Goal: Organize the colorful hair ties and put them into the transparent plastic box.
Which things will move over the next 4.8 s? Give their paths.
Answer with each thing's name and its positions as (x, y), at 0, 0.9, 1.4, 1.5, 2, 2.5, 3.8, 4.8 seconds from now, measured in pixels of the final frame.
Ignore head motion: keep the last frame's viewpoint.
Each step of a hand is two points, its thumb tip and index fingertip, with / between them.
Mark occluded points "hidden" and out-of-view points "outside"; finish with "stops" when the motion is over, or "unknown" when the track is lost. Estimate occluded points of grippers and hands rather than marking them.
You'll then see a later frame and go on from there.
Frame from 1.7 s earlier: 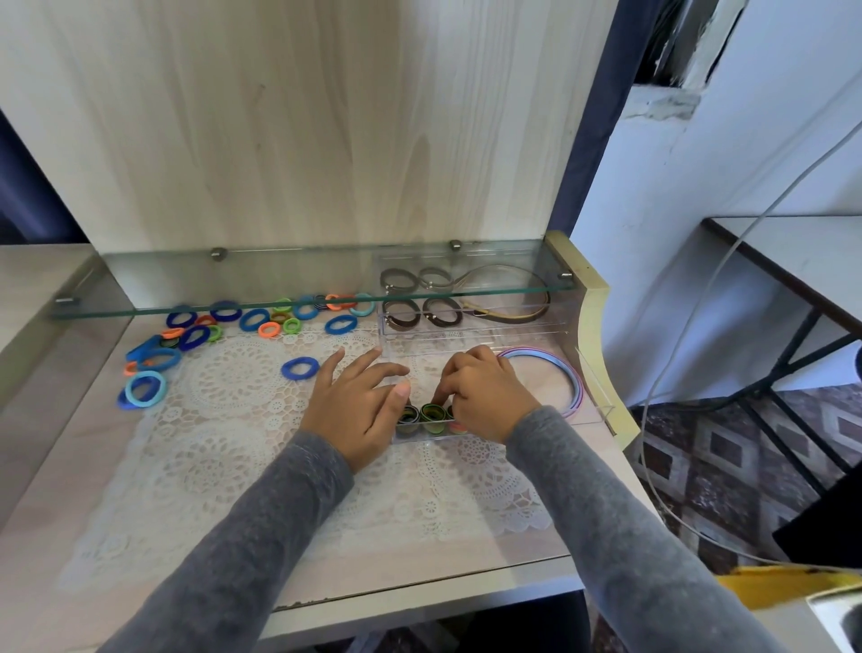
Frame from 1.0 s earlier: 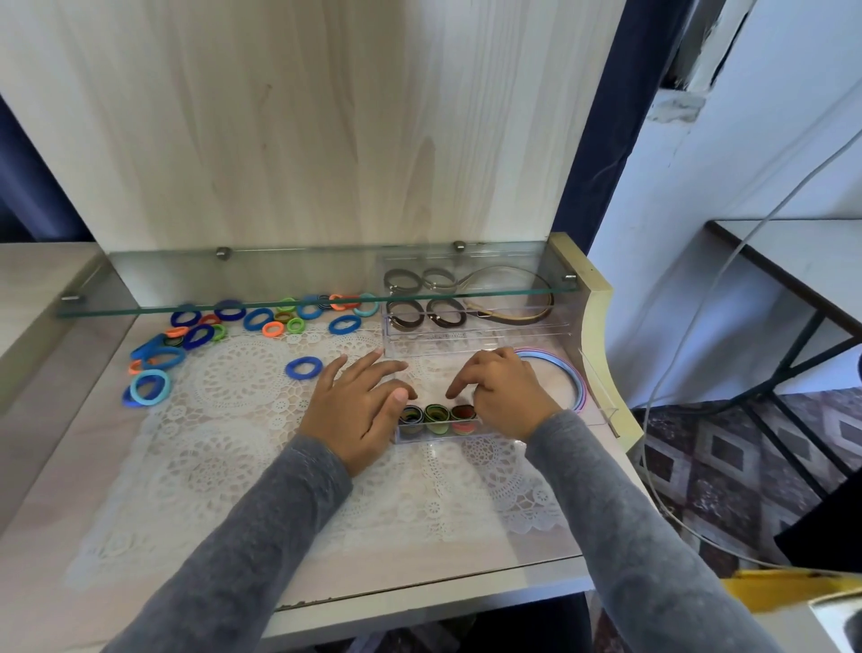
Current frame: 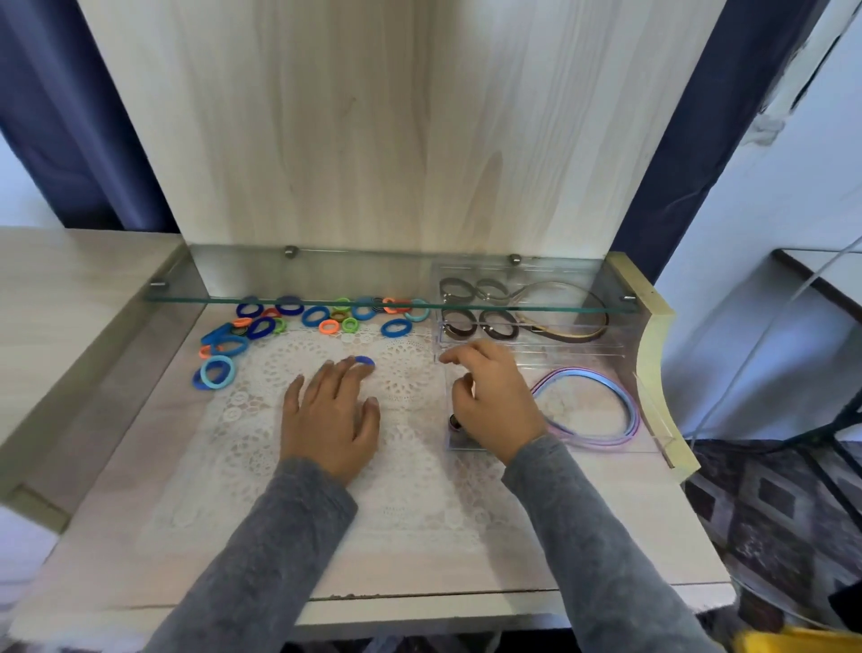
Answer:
small orange hair tie: (206, 351) hidden hidden hidden hidden (215, 366) (303, 374) (303, 374)
small lime green hair tie: (350, 324) (350, 324) (350, 324) (349, 326) (343, 333) (348, 340) (305, 364) (307, 371)
left hand: (367, 403)/(365, 372) (210, 372)/(196, 351) (217, 364)/(216, 352) (218, 365)/(216, 348) (207, 366)/(218, 358) (191, 381)/(222, 370) (245, 361)/(248, 346) (243, 332)/(242, 330)
right hand: (466, 381)/(441, 360) (331, 383)/(345, 347) (339, 353)/(352, 318) (337, 356)/(349, 317) (337, 358)/(347, 346) (345, 355)/(355, 349) (313, 365)/(308, 365) (337, 341)/(330, 330)

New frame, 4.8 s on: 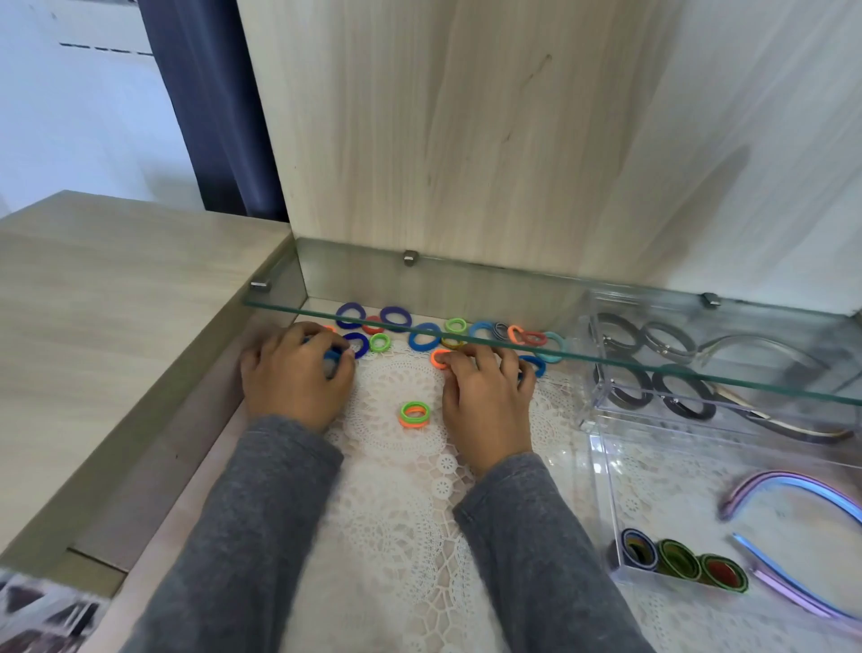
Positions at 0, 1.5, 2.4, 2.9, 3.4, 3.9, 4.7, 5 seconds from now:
small orange hair tie: (415, 420) (415, 420) (415, 420) (413, 424) (450, 467) (505, 483) (638, 506) (623, 508)
small lime green hair tie: (415, 411) (415, 411) (415, 411) (414, 417) (449, 459) (505, 472) (641, 497) (624, 501)
small orange hair tie: (440, 358) (418, 414) (418, 414) (417, 415) (454, 459) (512, 473) (652, 496) (633, 500)
small lime green hair tie: (380, 343) (411, 399) (415, 406) (418, 406) (453, 447) (511, 459) (652, 483) (632, 487)
left hand: (344, 348)/(342, 345) (402, 408)/(403, 404) (372, 393)/(379, 365) (373, 398)/(385, 364) (408, 462)/(439, 431) (465, 488)/(501, 433) (613, 488)/(640, 451) (577, 471)/(613, 442)
right hand: (451, 376)/(443, 359) (449, 402)/(441, 370) (451, 419)/(417, 397) (424, 426)/(415, 410) (439, 442)/(438, 437) (495, 470)/(498, 456) (632, 499)/(626, 481) (622, 500)/(608, 474)

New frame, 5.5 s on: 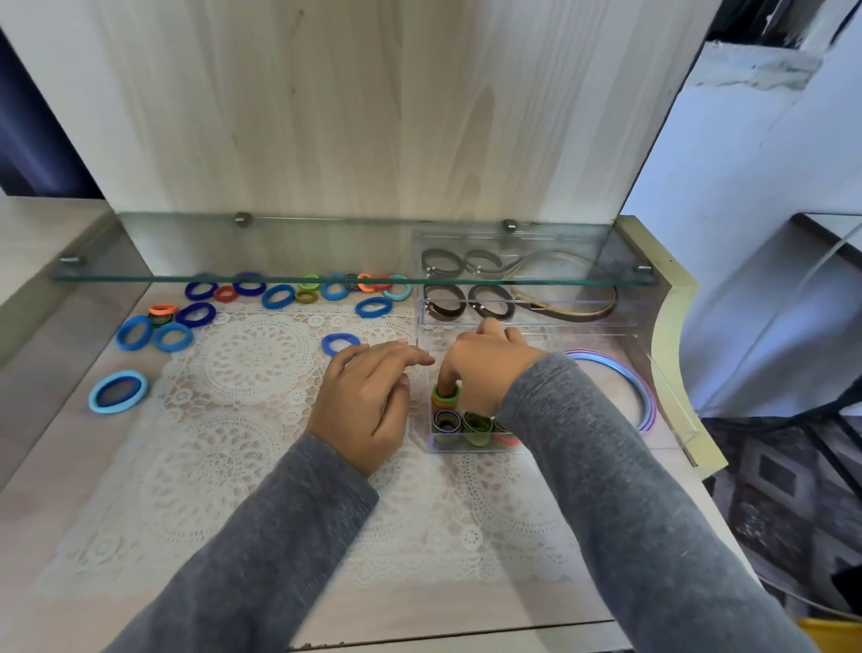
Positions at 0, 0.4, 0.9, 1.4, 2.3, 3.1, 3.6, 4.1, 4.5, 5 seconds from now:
small orange hair tie: (162, 310) (162, 310) (162, 310) (162, 310) (162, 310) (174, 313) (235, 334) (242, 357) stops
small olive hair tie: (306, 298) (306, 298) (306, 298) (306, 298) (306, 298) (302, 303) (304, 308) (251, 341) (247, 354) (249, 356)
left hand: (397, 376)/(427, 358) (403, 384)/(423, 381) (413, 408)/(437, 403) (387, 380)/(409, 366) (217, 355)/(182, 326) (163, 318)/(170, 315) (228, 340)/(230, 340) (173, 332)/(182, 324) (158, 327)/(165, 326) (168, 325)/(174, 320)
right hand: (457, 382)/(436, 382) (461, 388)/(429, 390) (469, 390)/(435, 402) (493, 344)/(450, 345) (296, 362)/(310, 315) (304, 308)/(312, 291) (308, 309)/(311, 308) (250, 341)/(251, 341) (234, 342)/(244, 339) (310, 297)/(316, 297)

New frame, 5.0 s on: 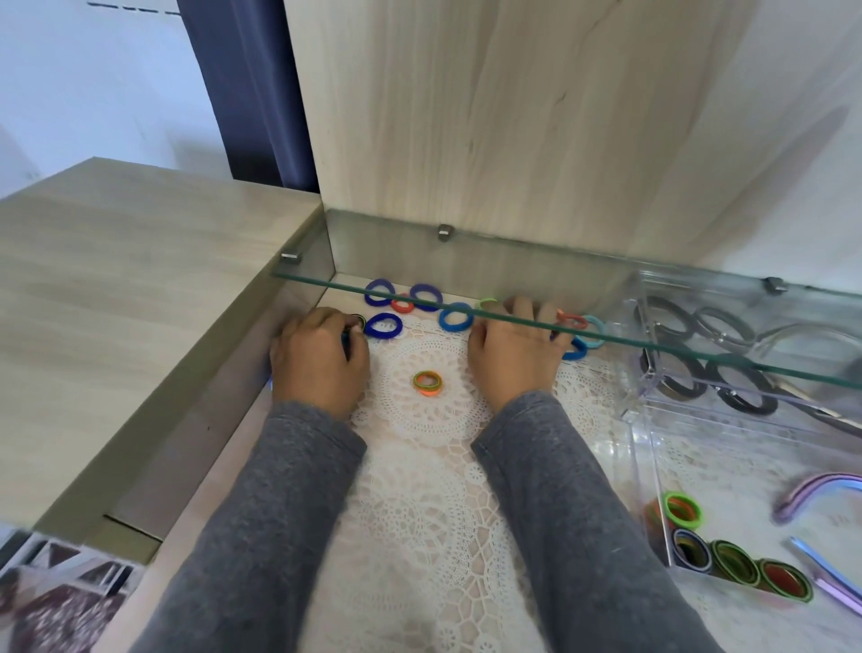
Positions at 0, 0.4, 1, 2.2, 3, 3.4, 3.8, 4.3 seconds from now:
small orange hair tie: (428, 388) (428, 388) (428, 388) (428, 388) (434, 391) (451, 408) (471, 438) (497, 470)
small olive hair tie: (427, 381) (427, 381) (427, 381) (427, 381) (433, 385) (450, 402) (469, 429) (495, 459)
small lime green hair tie: (489, 304) (477, 324) (426, 376) (427, 380) (434, 382) (451, 399) (472, 427) (500, 459)
small dark green hair tie: (354, 324) (359, 315) (400, 343) (428, 374) (437, 375) (454, 394) (476, 423) (506, 456)
left hand: (351, 330)/(354, 325) (359, 326)/(359, 317) (389, 356)/(391, 349) (382, 366)/(389, 326) (383, 367)/(382, 321) (382, 378)/(393, 339) (422, 403)/(447, 391) (463, 475)/(498, 427)
right hand: (490, 325)/(494, 325) (492, 331)/(488, 327) (437, 379)/(435, 380) (448, 393)/(432, 373) (440, 402)/(441, 384) (457, 420)/(457, 401) (474, 444)/(469, 414) (491, 458)/(484, 441)

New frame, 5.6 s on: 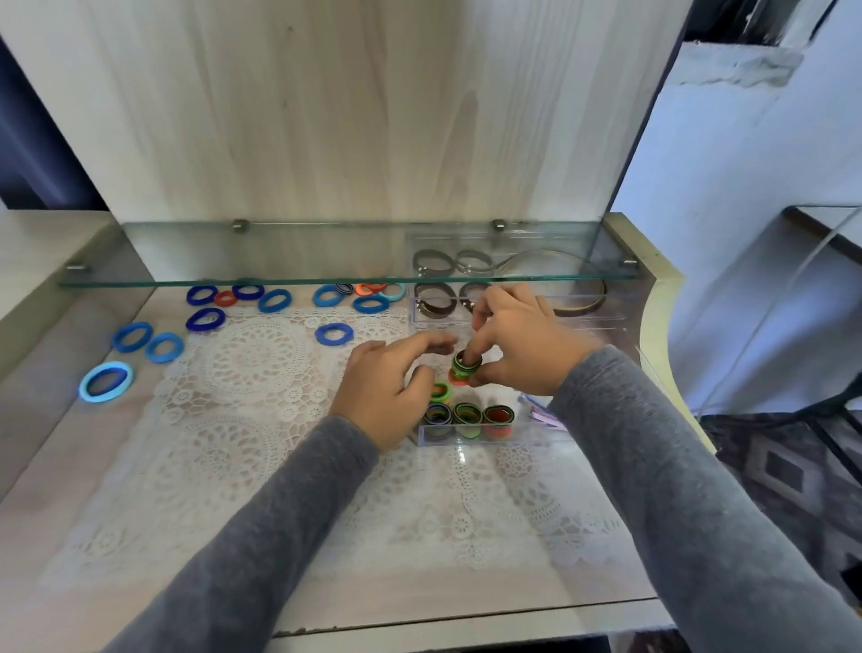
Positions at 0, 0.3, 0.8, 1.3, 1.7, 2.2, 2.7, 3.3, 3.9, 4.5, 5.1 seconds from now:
small orange hair tie: (459, 378) (463, 390) (463, 397) hidden hidden hidden hidden hidden hidden hidden hidden
small olive hair tie: (461, 373) (464, 385) (464, 392) hidden hidden hidden hidden hidden hidden hidden hidden
small lime green hair tie: (463, 368) (466, 380) (465, 387) hidden hidden hidden hidden hidden hidden hidden hidden
small dark green hair tie: (466, 361) (468, 374) (466, 382) (467, 394) stops
left hand: (423, 363)/(459, 336) (424, 364)/(452, 344) (424, 369)/(452, 359) (431, 410)/(455, 389) (430, 412)/(459, 389) (449, 391)/(460, 380) (426, 364)/(442, 378) (425, 364)/(441, 380) (318, 358)/(324, 338) (273, 374)/(248, 327) (233, 320)/(210, 296)
right hand: (454, 378)/(449, 362) (451, 390)/(452, 376) (482, 374)/(444, 375) (484, 389)/(451, 384) (509, 361)/(474, 371) (509, 374)/(482, 391) (491, 368)/(462, 376) (494, 374)/(460, 380) (393, 354)/(379, 330) (303, 372)/(325, 326) (327, 301)/(364, 280)

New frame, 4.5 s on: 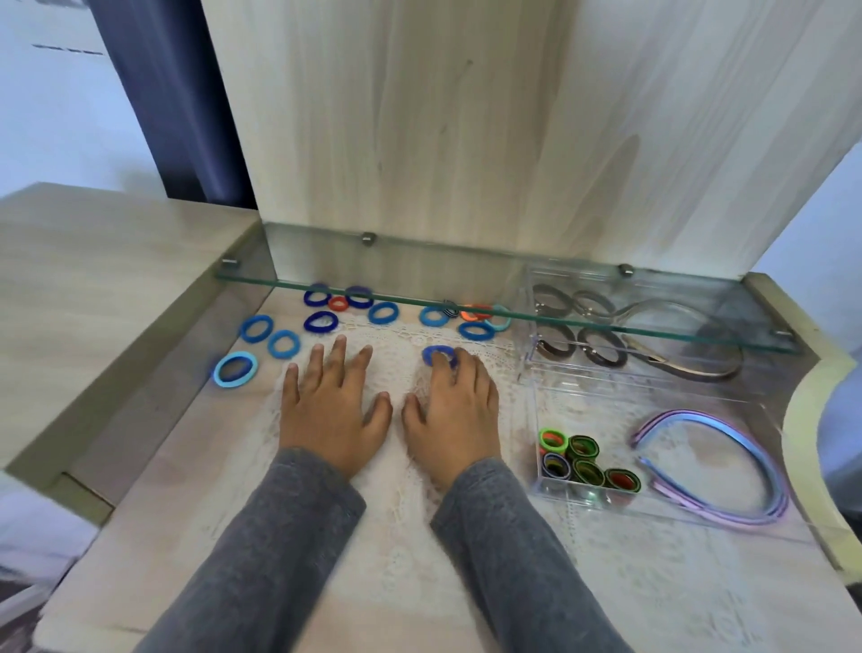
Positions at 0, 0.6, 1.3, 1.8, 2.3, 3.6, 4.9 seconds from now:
small red hair tie: (338, 303) (338, 303) (347, 320) (378, 367) stops
small red hair tie: (478, 312) hidden hidden (463, 323) (381, 351) (376, 369) (376, 369)
small orange hair tie: (469, 312) (469, 312) (469, 312) (469, 312) (469, 312) (463, 312) (409, 340)
small black hair tie: (450, 308) (450, 308) (450, 308) (450, 308) (450, 308) (450, 308) (384, 322)
left hand: (382, 388)/(363, 338) (347, 327)/(327, 301) (352, 319)/(343, 320) (368, 376)/(373, 371) (340, 364)/(348, 345) (407, 297)/(419, 296) (378, 326)/(376, 320)
right hand: (412, 391)/(436, 349) (436, 322)/(472, 305) (469, 320)/(474, 311) (456, 326)/(461, 322) (373, 357)/(377, 350) (452, 324)/(457, 315) (411, 336)/(412, 338)

